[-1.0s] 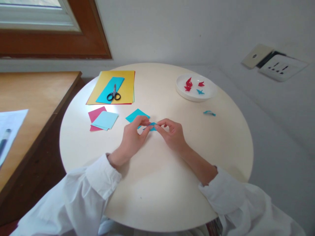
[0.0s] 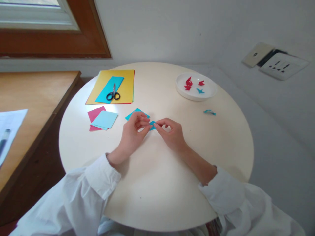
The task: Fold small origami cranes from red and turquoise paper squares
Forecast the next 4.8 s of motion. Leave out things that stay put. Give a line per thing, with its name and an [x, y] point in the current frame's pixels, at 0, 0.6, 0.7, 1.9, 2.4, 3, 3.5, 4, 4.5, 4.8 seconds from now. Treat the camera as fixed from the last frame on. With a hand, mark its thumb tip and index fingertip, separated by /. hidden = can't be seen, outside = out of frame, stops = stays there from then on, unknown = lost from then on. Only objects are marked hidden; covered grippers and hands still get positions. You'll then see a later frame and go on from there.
partly folded turquoise paper crane: [152, 125] [155, 124] [155, 125] [158, 126] [159, 129] stops
left hand: [152, 125]/[146, 119] [146, 125]/[148, 119] [146, 128]/[150, 119] [152, 122]/[150, 127] [155, 125]/[153, 128] [155, 128]/[152, 129] [154, 128]/[150, 129] [153, 126]/[148, 124] stops
right hand: [155, 125]/[155, 128] [158, 122]/[158, 119] [159, 122]/[159, 120] [156, 127]/[156, 121] [153, 126]/[156, 127] [157, 127]/[159, 130] stops

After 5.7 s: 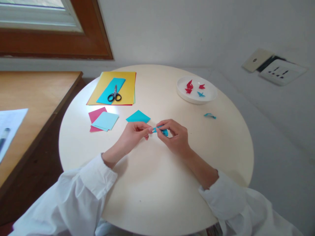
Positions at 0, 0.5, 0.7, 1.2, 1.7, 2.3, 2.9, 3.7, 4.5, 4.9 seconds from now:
partly folded turquoise paper crane: [160, 130] [161, 131] [161, 131] [161, 130] [161, 131] [158, 128] [157, 128] [156, 126] [149, 128] [146, 129]
left hand: [158, 129]/[153, 136] [157, 130]/[154, 136] [157, 131]/[154, 136] [155, 126]/[151, 137] [156, 131]/[154, 135] [158, 129]/[154, 133] [158, 129]/[154, 134] [156, 129]/[151, 134] [155, 128]/[153, 127] [156, 130]/[152, 130]
right hand: [158, 131]/[160, 134] [158, 130]/[160, 134] [157, 131]/[159, 135] [158, 130]/[160, 133] [157, 130]/[159, 133] [156, 128]/[156, 131] [157, 128]/[155, 131] [156, 127]/[154, 129] [156, 129]/[157, 129] [156, 131]/[155, 131]

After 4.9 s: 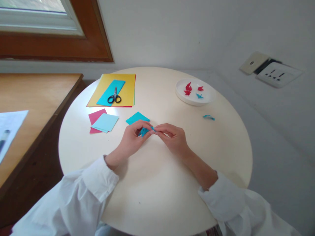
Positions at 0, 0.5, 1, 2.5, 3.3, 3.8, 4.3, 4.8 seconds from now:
left hand: [156, 131]/[152, 132] [151, 129]/[149, 132] [153, 129]/[149, 133] [154, 129]/[148, 132] [151, 128]/[145, 130] [150, 129]/[145, 130] [150, 128]/[145, 130] [152, 130]/[147, 129]
right hand: [155, 132]/[154, 133] [153, 133]/[156, 134] [153, 131]/[156, 133] [153, 134]/[156, 135] [154, 131]/[158, 131] [153, 131]/[156, 127] [155, 129]/[156, 127] [152, 132]/[152, 127]

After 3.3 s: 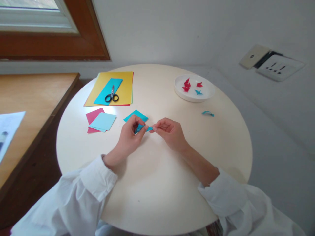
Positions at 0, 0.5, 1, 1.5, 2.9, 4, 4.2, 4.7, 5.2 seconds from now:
partly folded turquoise paper crane: [143, 128] [143, 129] [144, 129] [143, 130] [153, 123] [151, 123] [152, 123] [152, 121] [154, 123]
right hand: [151, 129]/[156, 129] [151, 128]/[154, 125] [153, 127]/[154, 124] [150, 130]/[150, 125] [155, 124]/[151, 123] [153, 128]/[147, 130] [153, 127]/[147, 130] [153, 126]/[148, 128] [157, 124]/[157, 122]

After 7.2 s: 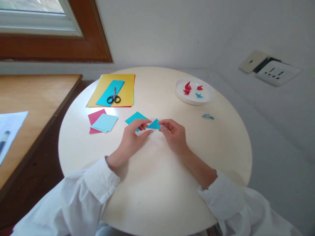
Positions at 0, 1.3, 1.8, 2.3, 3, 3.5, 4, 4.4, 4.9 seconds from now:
partly folded turquoise paper crane: [154, 125] [158, 130] [159, 130] [160, 131] [160, 132] [159, 135] [157, 138] stops
left hand: [152, 130]/[151, 124] [155, 128]/[153, 129] [154, 130]/[152, 132] [154, 132]/[152, 133] [152, 133]/[148, 132] [152, 135]/[150, 133] [150, 141]/[150, 136] [152, 143]/[149, 136] [152, 148]/[149, 139]
right hand: [160, 126]/[158, 124] [153, 130]/[156, 130] [155, 131]/[158, 133] [157, 130]/[158, 133] [157, 131]/[158, 133] [155, 134]/[157, 136] [154, 137]/[155, 139] [153, 139]/[155, 141] [153, 139]/[154, 142]

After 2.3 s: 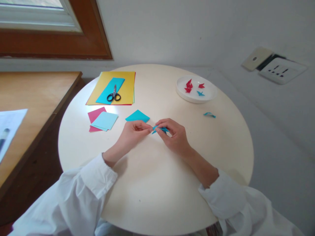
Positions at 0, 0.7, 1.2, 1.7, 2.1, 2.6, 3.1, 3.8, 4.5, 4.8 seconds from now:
partly folded turquoise paper crane: [160, 130] [160, 131] [159, 133] [158, 136] stops
left hand: [154, 130]/[152, 132] [152, 131]/[148, 131] [153, 134]/[150, 132] [150, 140]/[151, 135] [152, 141]/[149, 135] [152, 146]/[149, 138] [149, 147]/[146, 139] [153, 145]/[148, 149] [151, 140]/[149, 145] [156, 144]/[152, 152]
right hand: [157, 129]/[158, 132] [157, 130]/[158, 132] [155, 132]/[157, 134] [154, 136]/[155, 137] [153, 137]/[155, 140] [153, 138]/[154, 140] [154, 138]/[155, 140] stops

